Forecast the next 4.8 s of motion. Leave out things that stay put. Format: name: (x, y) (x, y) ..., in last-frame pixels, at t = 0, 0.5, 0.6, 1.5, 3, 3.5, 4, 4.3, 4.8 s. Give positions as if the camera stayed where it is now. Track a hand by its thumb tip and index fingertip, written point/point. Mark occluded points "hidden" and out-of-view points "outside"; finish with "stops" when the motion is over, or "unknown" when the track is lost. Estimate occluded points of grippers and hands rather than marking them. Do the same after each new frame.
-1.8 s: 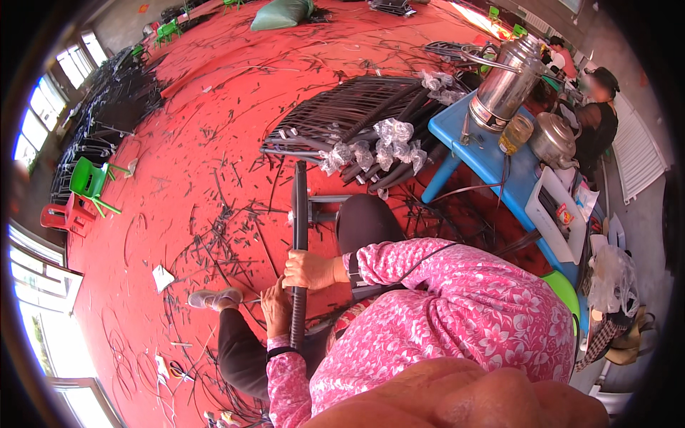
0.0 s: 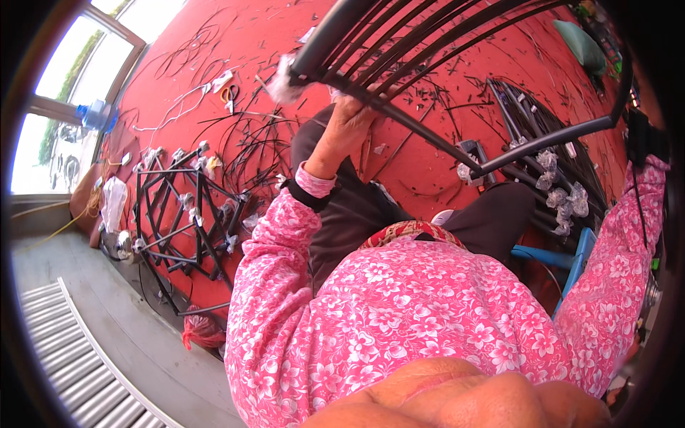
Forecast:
black metal chair frame with woven strips: (460, 59) (466, 53) (468, 55) (444, 82) (402, 162) (397, 154) (387, 152) (401, 149) (414, 150)
long dark plastic rattan strip: hidden hidden hidden (323, 126) (380, 125) (382, 115) (389, 108) (394, 108) (397, 105)
left hand: (377, 103)/(390, 92) (381, 100)/(394, 99) (378, 97)/(387, 101) (405, 132)/(400, 138) (371, 92)/(361, 89) (378, 72)/(369, 65) (365, 148)/(366, 129) (375, 148)/(372, 129) (393, 161)/(381, 143)

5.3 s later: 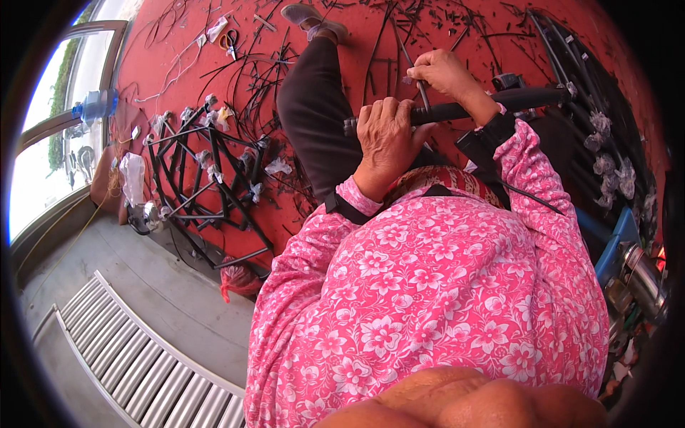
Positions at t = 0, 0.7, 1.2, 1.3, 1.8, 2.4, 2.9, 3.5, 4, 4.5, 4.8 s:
black metal chair frame with woven strips: (449, 112) (449, 130) (452, 124) (453, 119) (456, 108) (456, 102) (457, 104) (457, 109) (449, 114) (452, 125) (448, 129)
long dark plastic rattan strip: (407, 59) (410, 92) (414, 87) (416, 89) (426, 134) (430, 129) (557, 107) (424, 76) (421, 71) (424, 91) (425, 98)
left hand: (431, 125)/(413, 105) (431, 154)/(415, 136) (434, 143)/(433, 116) (432, 138)/(429, 113) (429, 122)/(420, 101) (427, 117)/(420, 96) (431, 118)/(423, 95) (438, 121)/(424, 105) (434, 129)/(414, 104) (434, 151)/(418, 146) (436, 157)/(423, 151)
right hand: (406, 74)/(412, 76) (413, 107)/(422, 111) (406, 89)/(415, 88) (409, 64)/(412, 61) (430, 124)/(421, 116) (432, 117)/(427, 121) (585, 111)/(583, 100) (472, 26)/(471, 25) (425, 94)/(431, 99) (427, 111)/(436, 117) (428, 117)/(438, 123)

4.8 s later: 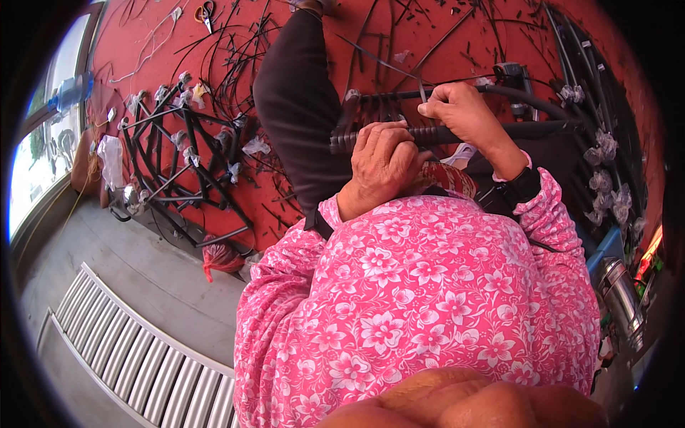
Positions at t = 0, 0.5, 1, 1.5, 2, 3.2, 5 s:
black metal chair frame with woven strips: (444, 126) (449, 111) (453, 98) (460, 95) (468, 98) (498, 85) (520, 76)
long dark plastic rattan strip: (420, 86) (396, 70) (417, 125) (617, 175) hidden (471, 41) (494, 26)
left hand: (427, 154)/(414, 149) (428, 131)/(430, 103) (426, 113)/(419, 86) (432, 105)/(417, 86) (437, 106)/(423, 87) (421, 101)/(403, 96) (475, 90)/(459, 97)
right hand: (421, 107)/(432, 113) (442, 71)/(435, 74) (426, 116)/(418, 110) unknown

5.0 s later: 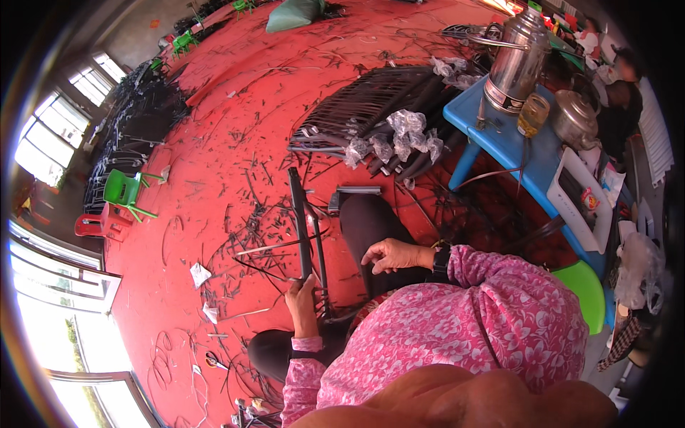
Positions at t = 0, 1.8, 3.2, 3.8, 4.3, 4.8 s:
black metal chair frame with woven strips: (306, 235) (309, 288) (308, 300) (244, 285) (252, 266) (232, 267)
long dark plastic rattan strip: (268, 248) (277, 306) (307, 292) (246, 297) (230, 336) (199, 346)
left hand: (309, 275)/(312, 286) (305, 309)/(304, 287) (300, 299)/(304, 294) (236, 334)/(237, 334) (213, 382)/(216, 382) (211, 383)/(209, 375)
right hand: (373, 273)/(364, 266) (331, 291)/(311, 282) (331, 297)/(304, 304) (245, 227)/(218, 211) (224, 207)/(209, 198) (174, 167)/(165, 160)

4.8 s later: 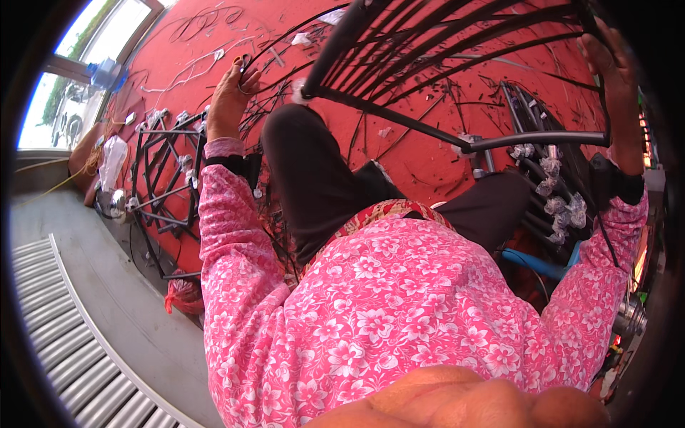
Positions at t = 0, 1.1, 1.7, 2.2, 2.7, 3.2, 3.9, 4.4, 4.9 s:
black metal chair frame with woven strips: (460, 70) (422, 31) (398, 22) (421, 57) (395, 31) (400, 21) (418, 53) (422, 71) (424, 86)
long dark plastic rattan strip: (284, 41) (391, 38) (491, 47) (486, 192) (496, 150) (364, 148) (424, 183) (380, 138) (386, 146)
left hand: (237, 73)/(244, 66) (256, 83)/(258, 81) (452, 95)/(451, 83) (455, 229)/(460, 222) (474, 192)/(470, 180) (267, 86)/(281, 83) (317, 84)/(328, 84) (331, 89)/(340, 91) (376, 98)/(371, 107)

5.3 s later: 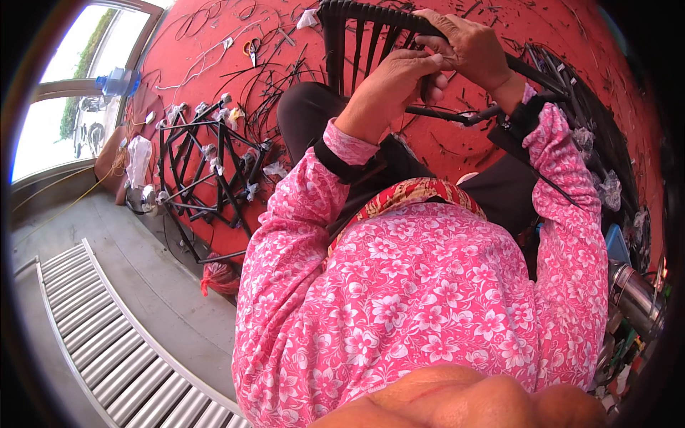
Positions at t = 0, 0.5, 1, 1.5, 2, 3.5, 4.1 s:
black metal chair frame with woven strips: (428, 53) (415, 83) (415, 91) (408, 92) (395, 96) (352, 47) (361, 46)
long dark plastic rattan strip: (455, 110) (426, 113) (407, 118) (399, 104) (403, 104) (378, 111) (479, 61)
left hand: (435, 55)/(449, 67) (403, 94)/(410, 105) (410, 95)/(405, 102) (390, 88)/(391, 87) (382, 97)/(376, 75) (286, 74)/(281, 66) (285, 89)/(277, 78)
right hand: (420, 44)/(421, 12) (400, 82)/(390, 54) (400, 87)/(384, 65) (391, 82)/(385, 72) (387, 84)/(386, 80) (386, 110)/(375, 89) (447, 49)/(459, 49)

